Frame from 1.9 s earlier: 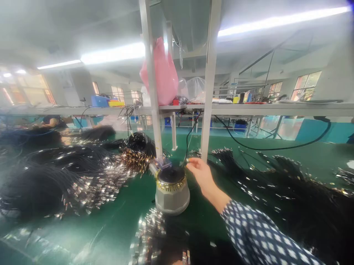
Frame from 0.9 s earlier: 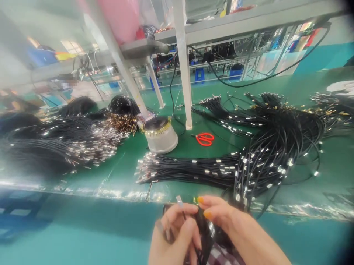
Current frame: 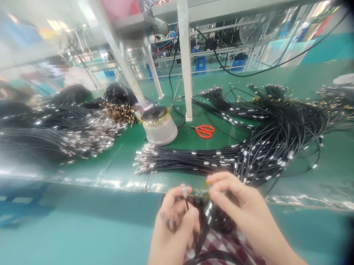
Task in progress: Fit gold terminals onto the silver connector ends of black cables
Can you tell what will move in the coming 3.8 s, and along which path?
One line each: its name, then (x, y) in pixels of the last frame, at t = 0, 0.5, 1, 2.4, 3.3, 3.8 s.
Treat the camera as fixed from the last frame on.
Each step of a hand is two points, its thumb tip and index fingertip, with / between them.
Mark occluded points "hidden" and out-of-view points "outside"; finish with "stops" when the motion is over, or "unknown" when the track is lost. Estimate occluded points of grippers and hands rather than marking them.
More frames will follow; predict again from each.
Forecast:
black cable with silver connectors: (187, 206) (193, 204) (195, 205) (187, 217) (192, 223) (191, 223)
small gold tape strip: (206, 196) (197, 199) (196, 200) (189, 199) (190, 198) (189, 195)
small gold tape strip: (207, 182) (196, 184) (195, 184) (191, 186) (189, 187) (193, 187)
left hand: (196, 203)/(192, 198) (197, 205)/(189, 197) (197, 205)/(191, 197) (185, 195)/(186, 198) (191, 199)/(192, 211) (188, 197)/(186, 205)
right hand: (208, 195)/(210, 204) (198, 198)/(201, 205) (198, 198)/(201, 204) (194, 197)/(194, 205) (192, 195)/(196, 207) (194, 195)/(195, 204)

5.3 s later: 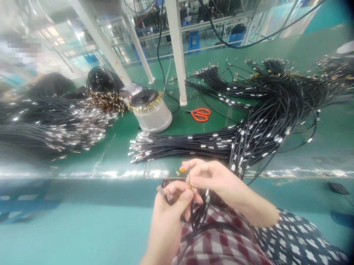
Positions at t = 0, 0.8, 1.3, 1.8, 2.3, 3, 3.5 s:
black cable with silver connectors: (192, 208) (192, 199) (196, 200) (189, 194) (193, 202) (193, 202) (193, 199)
small gold tape strip: (182, 170) (193, 157) (190, 161) (198, 173) (189, 186) stops
left hand: (193, 187)/(193, 200) (194, 179)/(193, 188) (188, 187)/(197, 195) (192, 190)/(193, 195) (197, 192)/(194, 201) (196, 194)/(195, 205) (196, 188)/(192, 189)
right hand: (187, 180)/(194, 195) (198, 184)/(191, 181) (198, 171)/(200, 182) (200, 175)/(210, 171) (190, 181)/(206, 177) (189, 181)/(205, 180) (188, 179)/(203, 181)

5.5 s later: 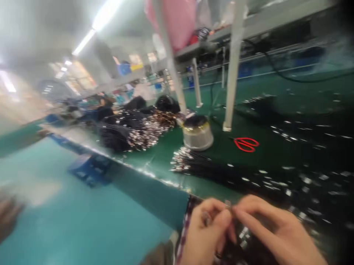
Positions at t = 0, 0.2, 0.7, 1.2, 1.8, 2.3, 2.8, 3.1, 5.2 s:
black cable with silver connectors: (232, 225) (229, 228) (232, 231) (234, 236) (225, 226) (219, 231) (238, 233) (240, 228) hidden
small gold tape strip: (230, 210) (229, 213) (229, 210) (232, 216) (220, 199) hidden hidden hidden hidden
left hand: (227, 212)/(225, 221) (239, 220)/(226, 219) (231, 212)/(233, 227) (238, 221)/(232, 228) (224, 201)/(225, 207) (242, 221)/(238, 220) (249, 217)/(248, 218) (218, 193)/(226, 200) unknown
right hand: (237, 217)/(240, 228) (235, 212)/(236, 225) (231, 207)/(242, 229) (231, 213)/(237, 225) (229, 228)/(230, 245) (216, 209)/(210, 214) (230, 195)/(233, 207) (233, 201)/(239, 213) (204, 117)/(206, 120)

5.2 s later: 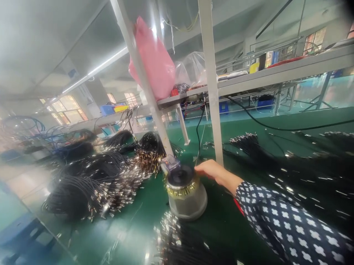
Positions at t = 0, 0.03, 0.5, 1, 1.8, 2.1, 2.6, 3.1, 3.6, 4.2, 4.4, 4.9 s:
small gold tape strip: hidden hidden (197, 172) outside hidden hidden hidden hidden hidden hidden hidden hidden
small gold tape strip: hidden hidden (196, 167) (229, 254) hidden outside outside outside outside outside hidden hidden
right hand: (194, 166)/(196, 169) (194, 165)/(196, 169) (197, 165)/(199, 168) (234, 263)/(232, 262) unknown

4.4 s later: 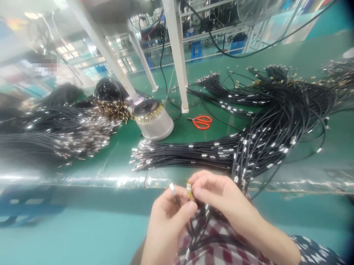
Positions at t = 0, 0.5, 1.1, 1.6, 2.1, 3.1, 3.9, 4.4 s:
black cable with silver connectors: (191, 215) (191, 220) (190, 219) (189, 217) (195, 205) (188, 217) (188, 222) (190, 225)
small gold tape strip: (190, 194) (189, 192) (190, 193) (187, 190) (196, 172) (171, 189) stops
small gold tape strip: (189, 182) (190, 183) (186, 180) (180, 177) (192, 165) hidden (190, 195) (187, 199)
left hand: (196, 198)/(189, 203) (190, 195)/(185, 207) (192, 197)/(186, 204) (191, 195)/(187, 208) (181, 199)/(181, 212) (191, 205)/(193, 215) (188, 201)/(188, 210) (191, 202)/(190, 207)
right hand: (193, 191)/(197, 199) (190, 189)/(196, 201) (191, 188)/(195, 197) (185, 188)/(189, 200) (195, 168)/(190, 170) (185, 180)/(182, 185) (188, 197)/(200, 189) (187, 196)/(200, 188)

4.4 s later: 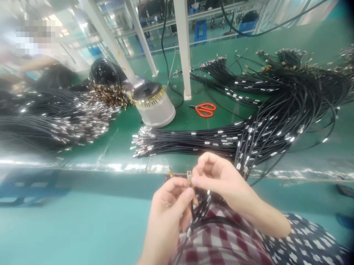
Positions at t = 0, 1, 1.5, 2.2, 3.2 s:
black cable with silver connectors: (192, 206) (189, 204) (188, 207) (189, 204) (177, 172)
small gold tape strip: (171, 174) (170, 173) (168, 175) (169, 173) (165, 160)
small gold tape strip: (190, 183) (189, 181) (186, 184) (187, 184) (181, 158)
left hand: (194, 186)/(192, 190) (187, 180)/(190, 190) (192, 187)/(185, 196) (191, 187)/(185, 193) (182, 189)/(192, 199)
right hand: (191, 180)/(203, 173) (192, 179)/(202, 173) (189, 179)/(203, 174) (188, 180)/(206, 173) (181, 157)/(182, 155)

